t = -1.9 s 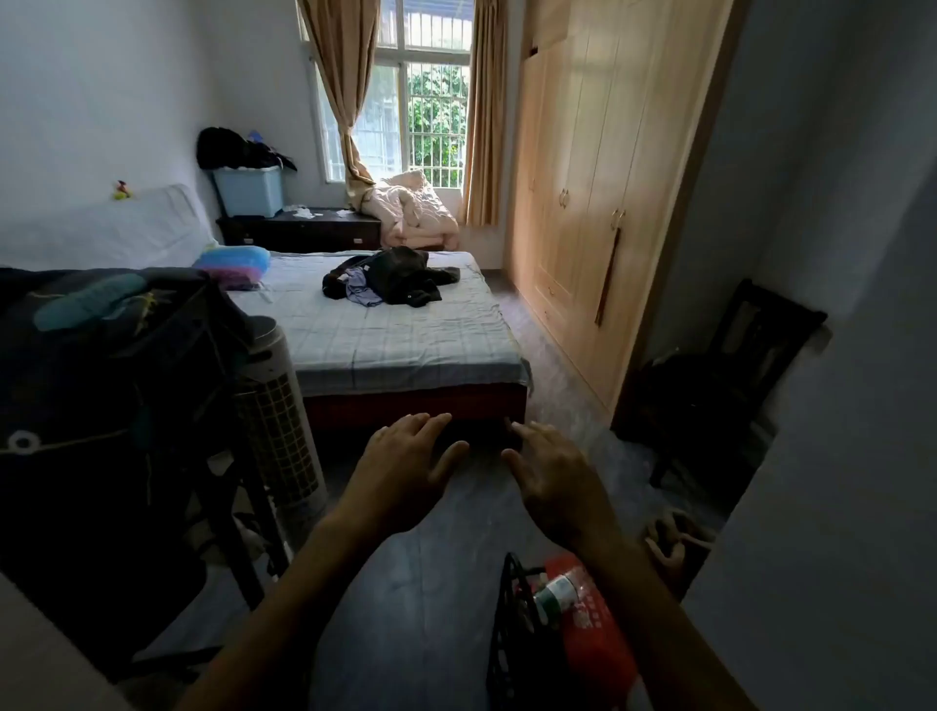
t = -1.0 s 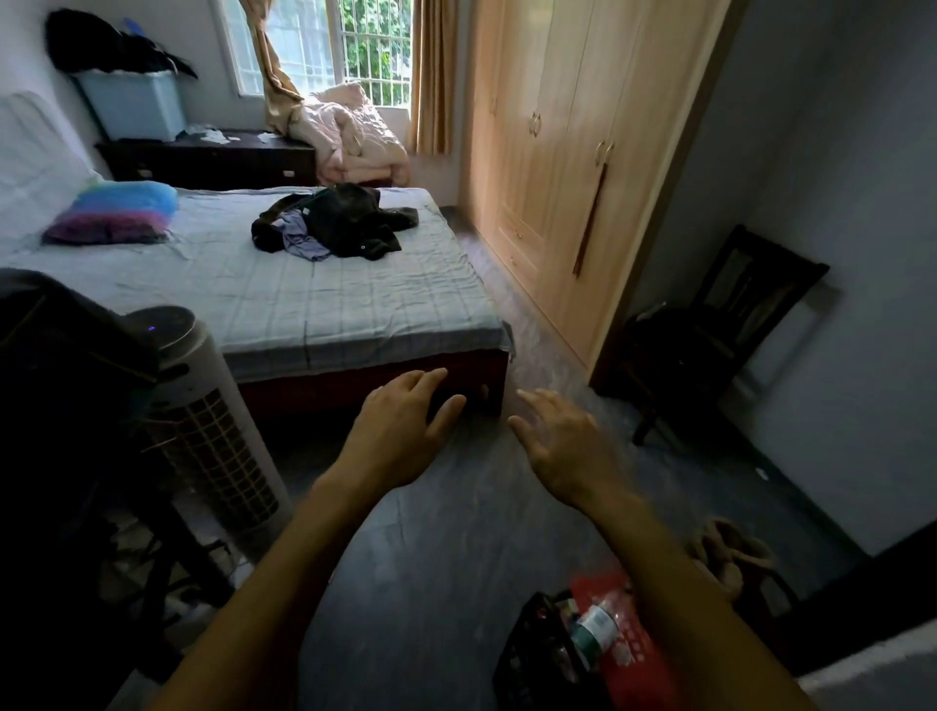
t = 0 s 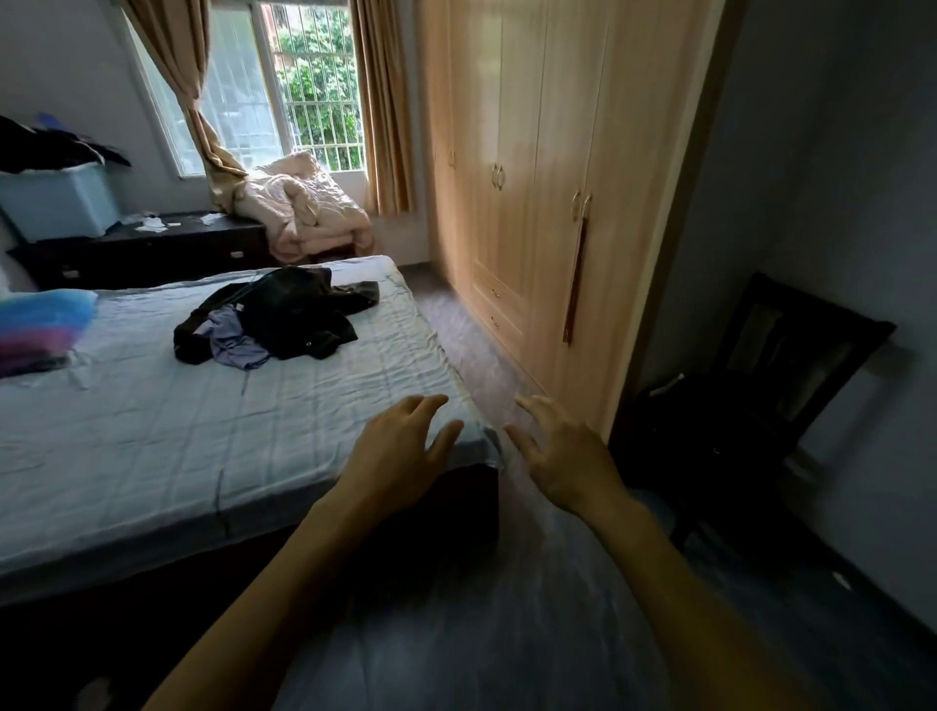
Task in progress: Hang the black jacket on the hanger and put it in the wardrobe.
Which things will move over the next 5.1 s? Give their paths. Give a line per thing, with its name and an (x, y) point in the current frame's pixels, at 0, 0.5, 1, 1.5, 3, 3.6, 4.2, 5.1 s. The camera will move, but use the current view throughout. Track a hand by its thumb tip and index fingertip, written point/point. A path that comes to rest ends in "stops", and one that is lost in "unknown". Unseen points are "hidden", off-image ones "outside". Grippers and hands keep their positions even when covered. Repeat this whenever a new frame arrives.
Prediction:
left hand: (461, 419)/(447, 388) (462, 319)/(451, 309) (536, 291)/(521, 289) (533, 260)/(516, 266) (437, 223)/(423, 226) (375, 220)/(363, 225) (337, 213)/(327, 219) (280, 244)/(269, 249)
right hand: (509, 420)/(514, 393) (495, 327)/(504, 316) (564, 297)/(564, 292) (552, 266)/(549, 264) (442, 223)/(434, 224) (377, 217)/(370, 219) (335, 215)/(327, 219) (289, 242)/(282, 248)

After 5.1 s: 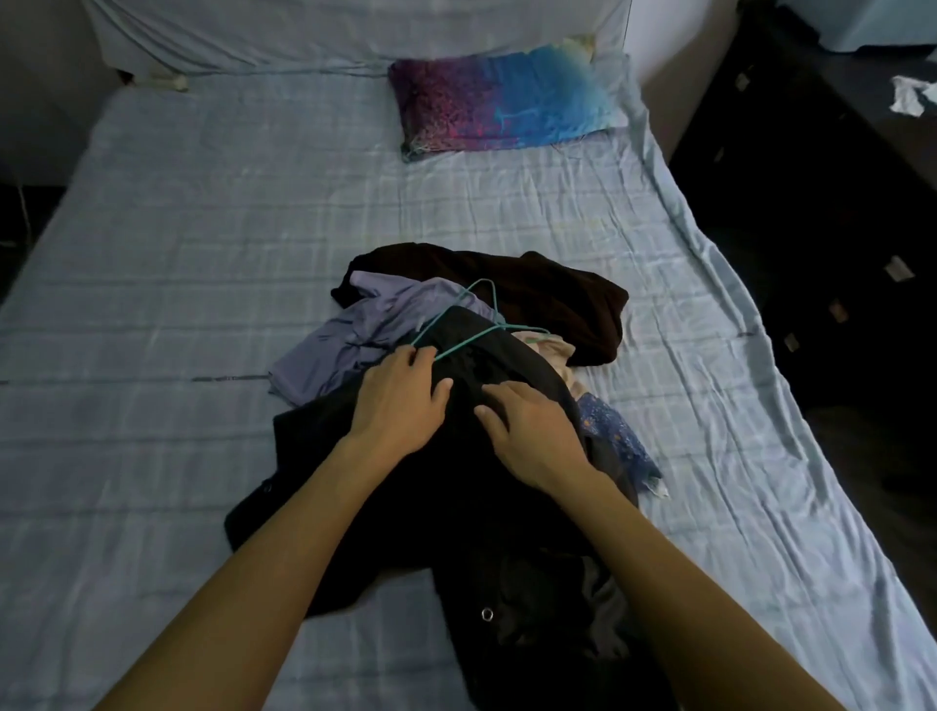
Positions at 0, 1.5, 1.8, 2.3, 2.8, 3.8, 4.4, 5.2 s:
black jacket: (461, 484) (460, 488) (472, 492) (466, 477) (427, 508) (417, 563) (270, 506) (908, 99)
teal clothes hanger: (476, 325) (631, 344) (607, 383) (627, 402) (549, 401) (599, 352) (67, 18) hidden
left hand: (446, 375)/(429, 346) (534, 454)/(533, 380) (520, 419)/(516, 420) (464, 303)/(468, 290) (327, 228)/(333, 211) (260, 295)/(301, 343) unknown
right hand: (479, 405)/(484, 384) (614, 330)/(603, 324) (635, 389)/(637, 362) (556, 381)/(595, 376) (475, 420)/(559, 417) (494, 286)/(564, 360) outside/(20, 238) unknown

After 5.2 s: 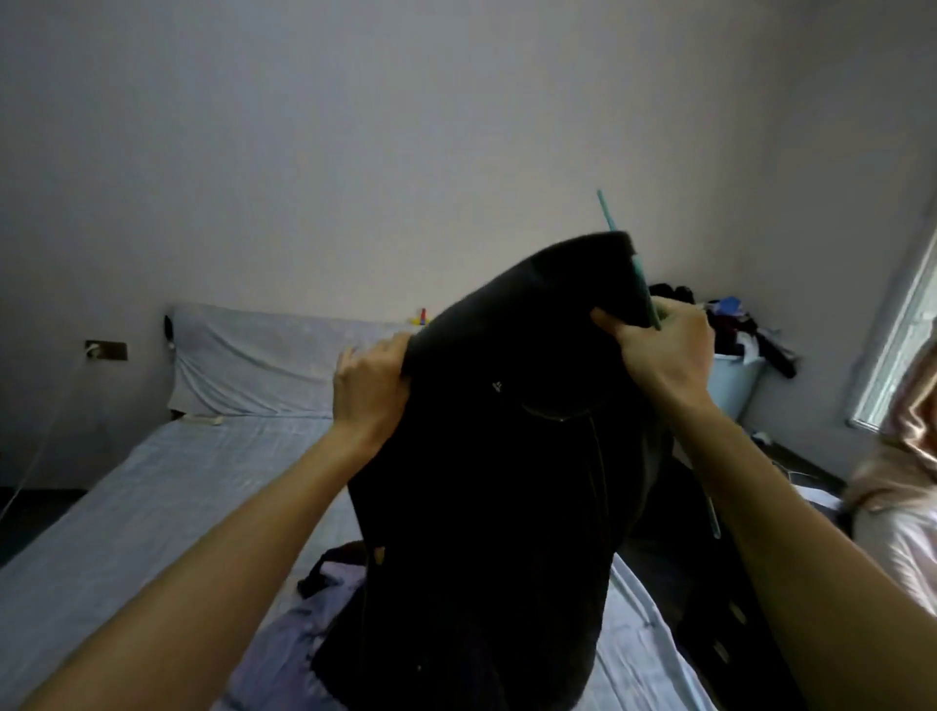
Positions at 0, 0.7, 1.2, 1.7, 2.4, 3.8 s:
black jacket: (498, 476) (460, 685) outside (454, 708) outside (407, 545)
teal clothes hanger: (647, 301) (585, 573) (556, 637) (512, 616) (554, 619) (399, 422)
left hand: (398, 366)/(405, 346) (429, 487)/(435, 479) (387, 497)/(393, 487) (464, 508)/(470, 490) (500, 601)/(489, 540) (325, 416)/(331, 375)
right hand: (593, 309)/(612, 319) (592, 519)/(569, 537) (566, 589)/(545, 605) (504, 546)/(483, 569) (538, 573)/(538, 566) (543, 403)/(543, 387)

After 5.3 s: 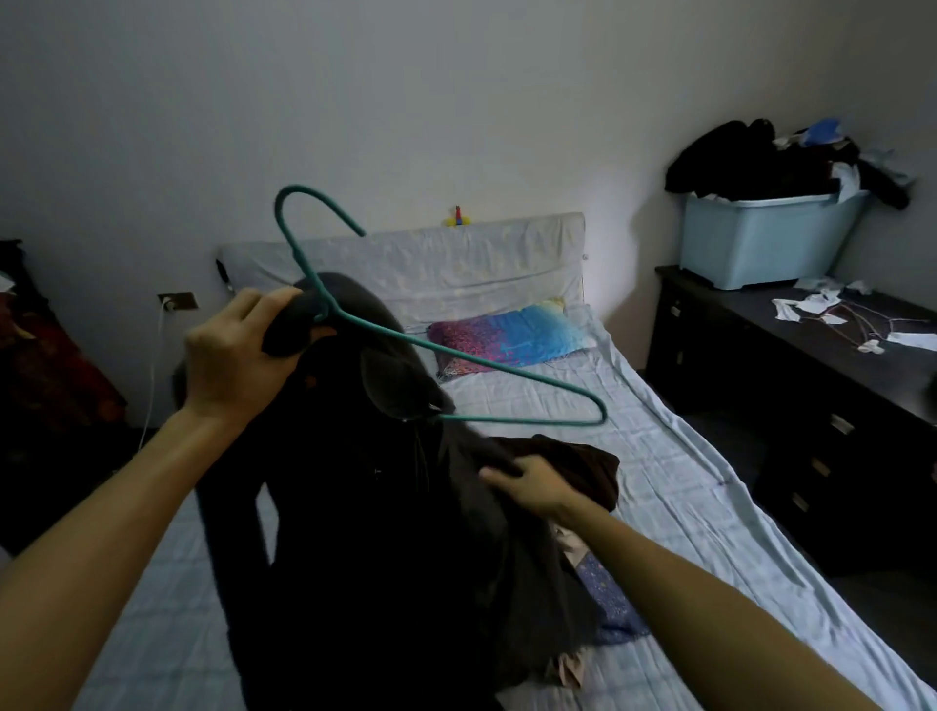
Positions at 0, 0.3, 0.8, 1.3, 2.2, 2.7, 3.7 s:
black jacket: (388, 528) (406, 491) (443, 469) (440, 484) (465, 347) (558, 295) (885, 437)
teal clothes hanger: (381, 352) (408, 345) (431, 333) (422, 346) (439, 149) (542, 46) outside
left hand: (325, 322)/(296, 289) (321, 338)/(320, 301) (343, 368)/(365, 313) (322, 362)/(344, 331) (391, 162)/(376, 105) (493, 62)/(433, 18) outside/(859, 89)
right hand: (479, 473)/(491, 488) (562, 340)/(569, 350) (602, 309)/(592, 293) (599, 306)/(584, 276) (544, 178)/(559, 159) (698, 34)/(730, 43) outside

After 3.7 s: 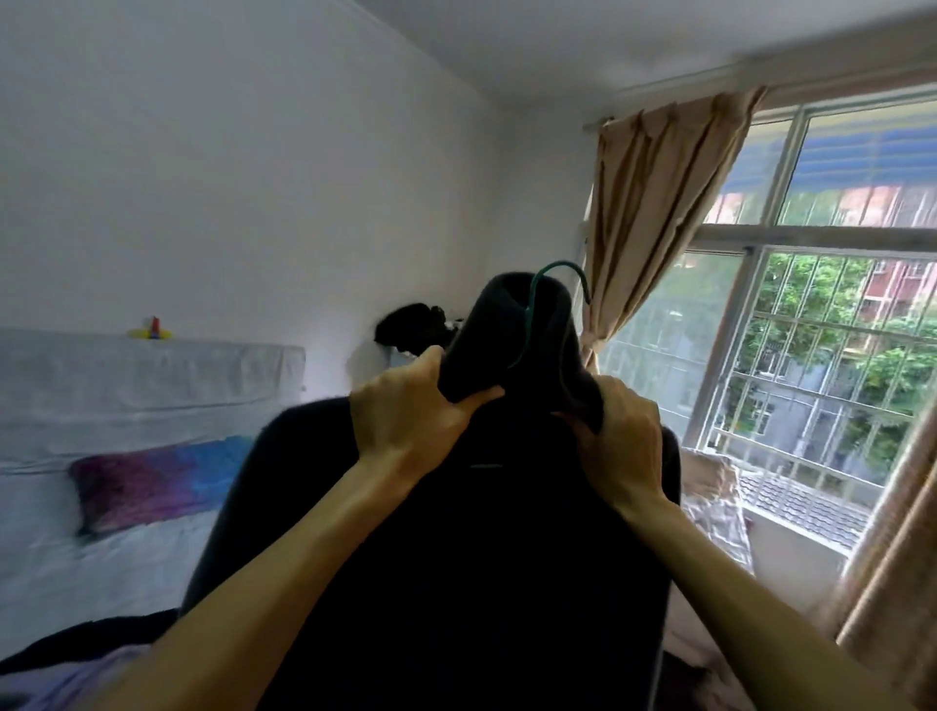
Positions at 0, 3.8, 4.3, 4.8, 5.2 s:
black jacket: (468, 550) outside (927, 574) (856, 553) (859, 569)
teal clothes hanger: (524, 359) outside outside outside outside
left hand: (503, 385)/(447, 377) outside unknown
right hand: (561, 398)/(583, 400) outside outside outside outside

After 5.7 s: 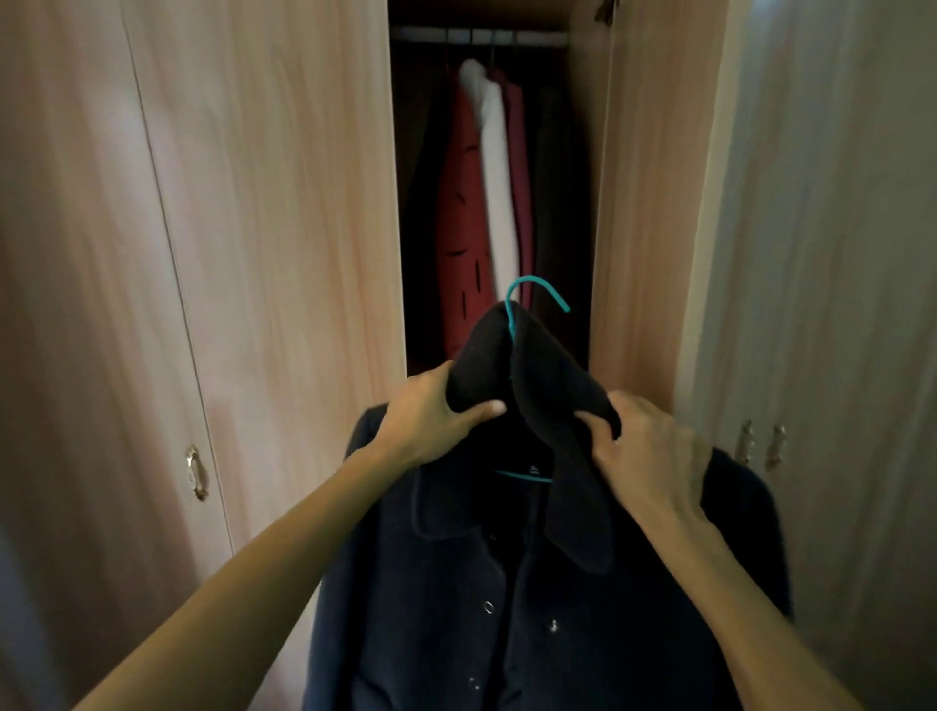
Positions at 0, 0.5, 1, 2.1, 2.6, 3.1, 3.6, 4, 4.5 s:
black jacket: (527, 564) (505, 449) (487, 417) (448, 496) (376, 479) (371, 426) (337, 328) (318, 232) (359, 171)
teal clothes hanger: (515, 344) (493, 289) (470, 273) (395, 306) (336, 269) (362, 245) (339, 160) (320, 97) (372, 67)
left wooden wardrobe door: (286, 293) (286, 293) (273, 267) (167, 344) (53, 252) stops
left hand: (507, 402)/(475, 377) (441, 284)/(438, 275) (408, 312)/(410, 284) (246, 360)/(191, 352) (320, 334)/(290, 340) (320, 260)/(286, 266) (310, 168)/(265, 177) (304, 100)/(269, 100) (355, 48)/(330, 42)
right hand: (581, 411)/(605, 413) (542, 313)/(566, 324) (515, 296)/(536, 304) (460, 325)/(483, 320) (420, 309)/(441, 305) (419, 269)/(427, 255) (408, 211)/(405, 199) (371, 152)/(367, 140) (405, 110)/(402, 99)

